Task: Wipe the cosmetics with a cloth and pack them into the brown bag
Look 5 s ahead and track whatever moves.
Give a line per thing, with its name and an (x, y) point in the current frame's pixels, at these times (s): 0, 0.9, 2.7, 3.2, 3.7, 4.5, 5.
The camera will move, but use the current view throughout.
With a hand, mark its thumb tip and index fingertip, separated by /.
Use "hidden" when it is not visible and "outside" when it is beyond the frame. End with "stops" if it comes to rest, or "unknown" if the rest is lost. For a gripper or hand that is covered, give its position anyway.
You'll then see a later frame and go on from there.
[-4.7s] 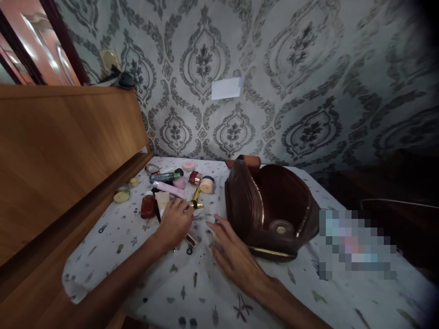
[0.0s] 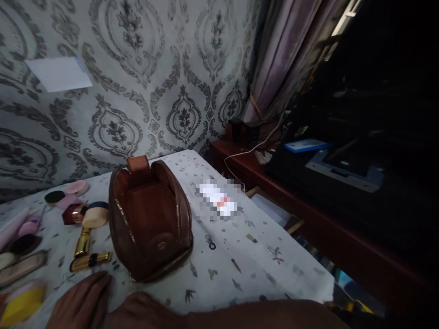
red jar with rose-gold lid: (74, 214) (74, 214) (74, 214) (74, 214) (74, 214) (54, 230) (57, 245)
left hand: (100, 299)/(109, 281) (92, 216)/(90, 202) unknown
right hand: outside (131, 326)/outside unknown

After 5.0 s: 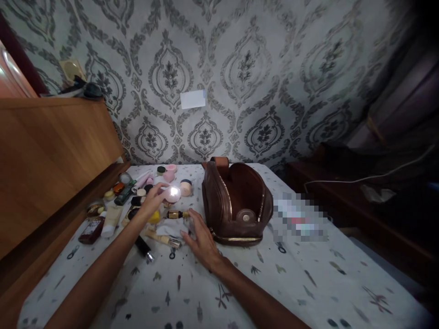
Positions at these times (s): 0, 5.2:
red jar with rose-gold lid: (172, 194) (176, 238)
right hand: (183, 231)/(185, 210) (175, 255)/(176, 230)

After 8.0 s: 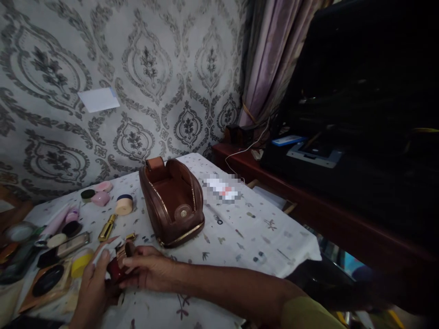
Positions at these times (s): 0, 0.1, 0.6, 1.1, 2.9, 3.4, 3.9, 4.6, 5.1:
red jar with rose-gold lid: (120, 263) (121, 266) (118, 271) (122, 259) (129, 244) (134, 249) (134, 252) (126, 256) (128, 252)
white cloth: (105, 260) (107, 258) (98, 264) (106, 251) (112, 256) (123, 253) (114, 248) (109, 259) (107, 261)
left hand: (109, 248)/(119, 239) (111, 247)/(120, 244) (99, 252)/(106, 246) (106, 247)/(111, 238) (117, 255)/(116, 241) (121, 257)/(127, 246) (127, 263)/(125, 248) (121, 273)/(112, 246) (113, 272)/(121, 261)
right hand: (122, 265)/(117, 260) (120, 267)/(120, 262) (121, 269)/(125, 261) (129, 254)/(120, 253) (135, 241)/(127, 248) (133, 243)/(131, 239) (131, 239)/(129, 240) (126, 243)/(121, 249) (125, 247)/(124, 243)

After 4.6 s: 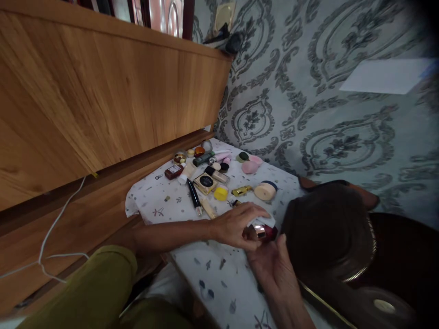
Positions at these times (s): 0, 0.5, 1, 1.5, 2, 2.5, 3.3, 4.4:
red jar with rose-gold lid: (263, 233) (270, 234) (278, 235) (278, 232) (281, 233) (269, 226) (274, 230) (274, 231)
white cloth: (261, 222) (263, 223) (273, 220) (269, 220) (262, 221) (252, 216) (258, 220) (253, 221)
left hand: (262, 242)/(272, 218) (265, 237)/(270, 236) (264, 234)/(273, 236) (265, 226)/(259, 224) (266, 234)/(268, 218) (261, 235)/(264, 212) (265, 238)/(270, 214) (264, 229)/(271, 223)
right hand: (279, 229)/(259, 221) (272, 228)/(265, 221) (287, 231)/(272, 222) (273, 234)/(269, 229) (276, 237)/(273, 231) (286, 234)/(271, 229) (285, 234)/(270, 230) (280, 232)/(266, 230)

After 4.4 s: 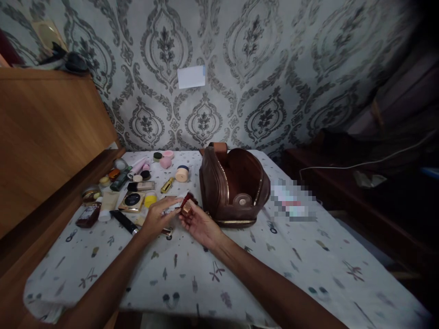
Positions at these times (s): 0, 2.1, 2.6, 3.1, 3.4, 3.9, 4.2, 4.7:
white cloth: (171, 209) hidden hidden (195, 221) (183, 216) (190, 221) stops
right hand: (190, 203)/(185, 207) (211, 165)/(214, 161) unknown

